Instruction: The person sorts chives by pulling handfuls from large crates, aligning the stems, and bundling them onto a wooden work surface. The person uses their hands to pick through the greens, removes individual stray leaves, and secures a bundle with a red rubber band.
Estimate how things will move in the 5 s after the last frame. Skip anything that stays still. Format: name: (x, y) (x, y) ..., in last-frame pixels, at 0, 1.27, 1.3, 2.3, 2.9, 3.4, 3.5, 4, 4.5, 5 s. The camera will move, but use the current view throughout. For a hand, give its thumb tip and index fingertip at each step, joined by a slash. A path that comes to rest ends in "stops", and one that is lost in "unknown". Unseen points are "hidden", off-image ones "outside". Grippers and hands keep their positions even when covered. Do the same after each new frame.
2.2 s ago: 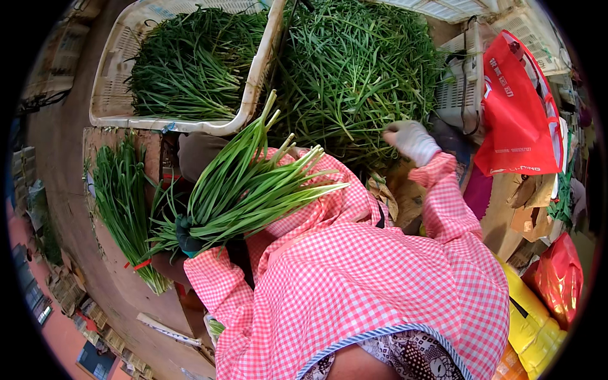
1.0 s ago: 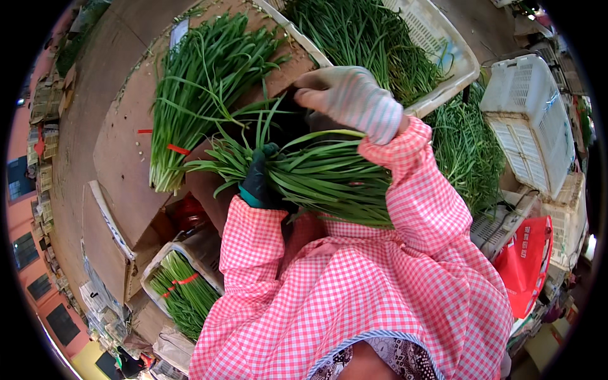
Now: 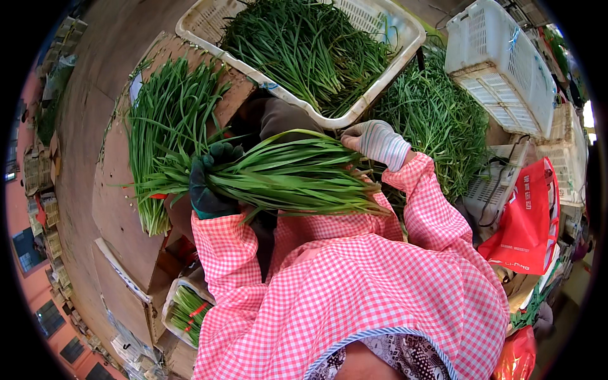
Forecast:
loose bunch of green chives: (275, 178) (287, 197) (287, 197) (291, 195) (288, 193) (282, 181) (272, 140) (485, 96) (477, 94) (357, 72)
left hand: (193, 163)/(208, 164) (198, 182)/(211, 175) (198, 182)/(211, 176) (202, 188)/(209, 200) (200, 189)/(215, 198) (206, 156)/(224, 156) (248, 129)/(259, 111) (271, 83)/(271, 47) (355, 138)/(324, 97) (343, 175)/(367, 159)
right hand: (347, 141)/(348, 134) (355, 182)/(343, 162) (352, 183)/(341, 164) (375, 175)/(372, 157) (325, 141)/(326, 136) (354, 158)/(358, 100) (303, 177)/(300, 109) (501, 55)/(490, 37) (509, 41)/(494, 18) outside

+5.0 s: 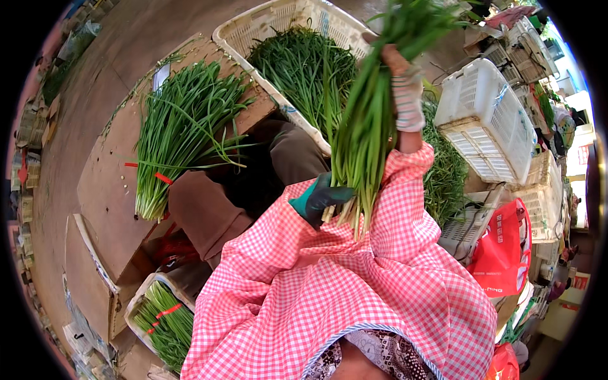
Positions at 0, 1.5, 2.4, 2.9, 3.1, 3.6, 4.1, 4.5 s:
loose bunch of green chives: (372, 109) (321, 128) (319, 126) (317, 120) (320, 139) (323, 127) stops
left hand: (349, 187)/(366, 180) (324, 148)/(344, 150) (334, 151)/(352, 153) (340, 168)/(350, 166) (342, 172)/(354, 171) (331, 158)/(351, 159) (334, 161)/(351, 163) (334, 158)/(349, 157)
right hand: (383, 54)/(370, 49) (347, 221)/(346, 217) (361, 193)/(356, 195) (329, 148)/(323, 151) (306, 110)/(299, 101) (387, 149)/(388, 140) (354, 170)/(359, 147) (357, 172)/(355, 154)

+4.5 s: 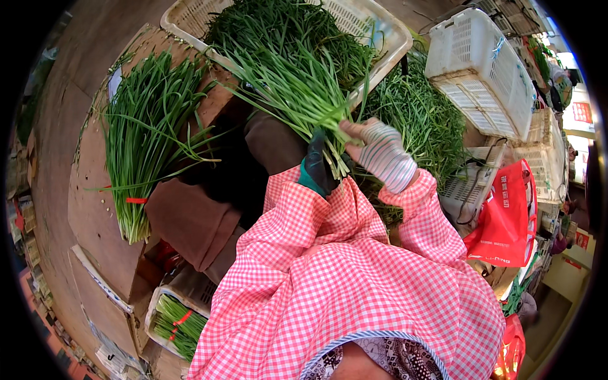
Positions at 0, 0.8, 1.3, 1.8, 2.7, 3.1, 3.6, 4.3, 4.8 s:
loose bunch of green chives: (299, 98) (306, 103) (302, 104) (302, 101) (307, 104) (309, 101) (312, 105) (318, 103) (310, 100)
left hand: (319, 132)/(337, 128) (317, 134)/(338, 132) (319, 133)/(341, 130) (324, 131)/(340, 127) (324, 133)/(343, 130) (324, 131)/(343, 130) (334, 141)/(340, 137) (329, 143)/(343, 141) (330, 148)/(339, 147)
right hand: (348, 147)/(343, 126) (365, 145)/(360, 128) (333, 150)/(337, 144) (343, 158)/(342, 155) (347, 164)/(348, 160) (384, 138)/(387, 130) (342, 167)/(349, 167) (343, 164)/(342, 163) (327, 133)/(330, 131)

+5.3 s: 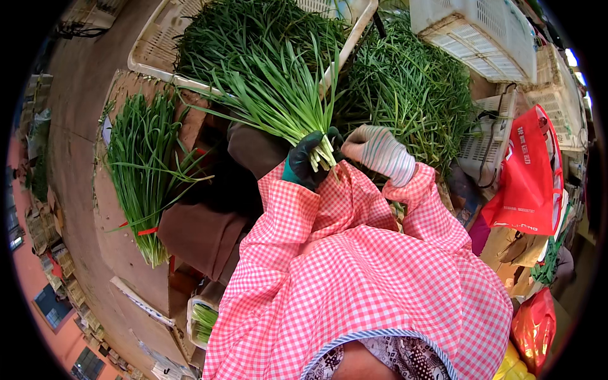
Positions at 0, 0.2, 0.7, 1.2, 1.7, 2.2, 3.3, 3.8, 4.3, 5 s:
loose bunch of green chives: (287, 104) (288, 102) (291, 102) (290, 103) (262, 95) (265, 96) (283, 127) (284, 108) (273, 129) (273, 175)
left hand: (313, 134)/(326, 128) (311, 134)/(330, 125) (314, 135)/(331, 123) (314, 133)/(326, 126) (294, 153)/(294, 146) (273, 156)/(280, 173) (198, 151)/(206, 106) (197, 136)/(216, 89) (195, 144)/(214, 102) (191, 148)/(175, 115)
right hand: (349, 150)/(350, 147) (337, 175)/(340, 170) (349, 147)/(348, 145) (350, 136)/(349, 135) (345, 116)/(338, 111) (304, 125)/(306, 115) (387, 120)/(389, 119) (259, 176)/(259, 164) (404, 97)/(402, 87) (252, 187)/(248, 151)

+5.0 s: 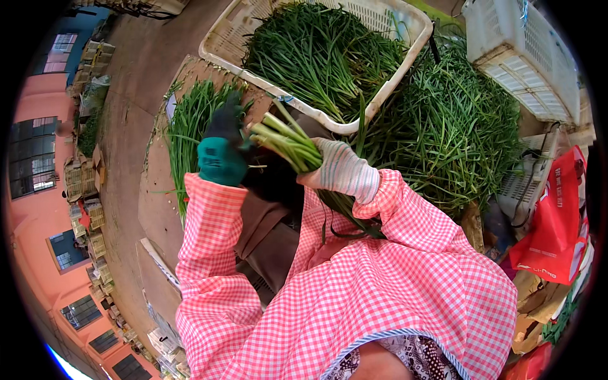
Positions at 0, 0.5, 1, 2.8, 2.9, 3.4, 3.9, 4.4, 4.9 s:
loose bunch of green chives: (318, 173) (322, 183) (334, 186) (351, 160) (350, 160) (348, 178) (338, 178) (343, 181) (348, 180)
left hand: (251, 136)/(242, 105) (296, 153)/(298, 141) (314, 156)/(312, 142) (307, 170)/(313, 157) (314, 170)/(317, 155) (342, 155)/(341, 140) (336, 163)/(343, 144) (337, 164)/(346, 148) (340, 161)/(352, 156)
right hand: (298, 179)/(300, 148) (317, 168)/(324, 149) (288, 142)/(277, 124) (350, 178)/(352, 149) (347, 180)/(349, 150) (348, 141)/(346, 114) (327, 125)/(316, 108) (316, 134)/(317, 127) (322, 129)/(325, 127)

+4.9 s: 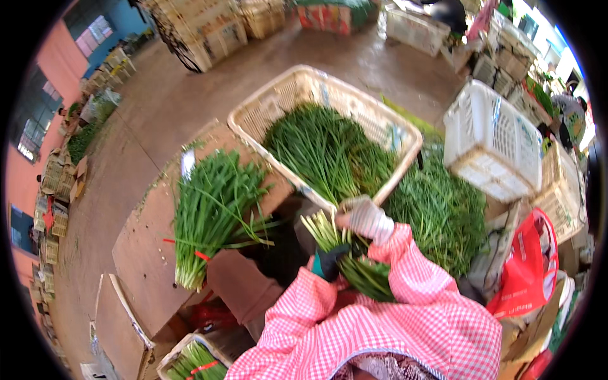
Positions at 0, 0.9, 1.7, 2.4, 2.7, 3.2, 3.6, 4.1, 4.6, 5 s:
right hand: (338, 218)/(338, 217) (338, 228)/(332, 213) (340, 218)/(340, 207) (376, 204)/(373, 196) (340, 224)/(336, 206) (327, 215)/(323, 205) (324, 211)/(322, 213) (333, 207)/(326, 205) (325, 209)/(318, 208) (336, 235)/(341, 228)

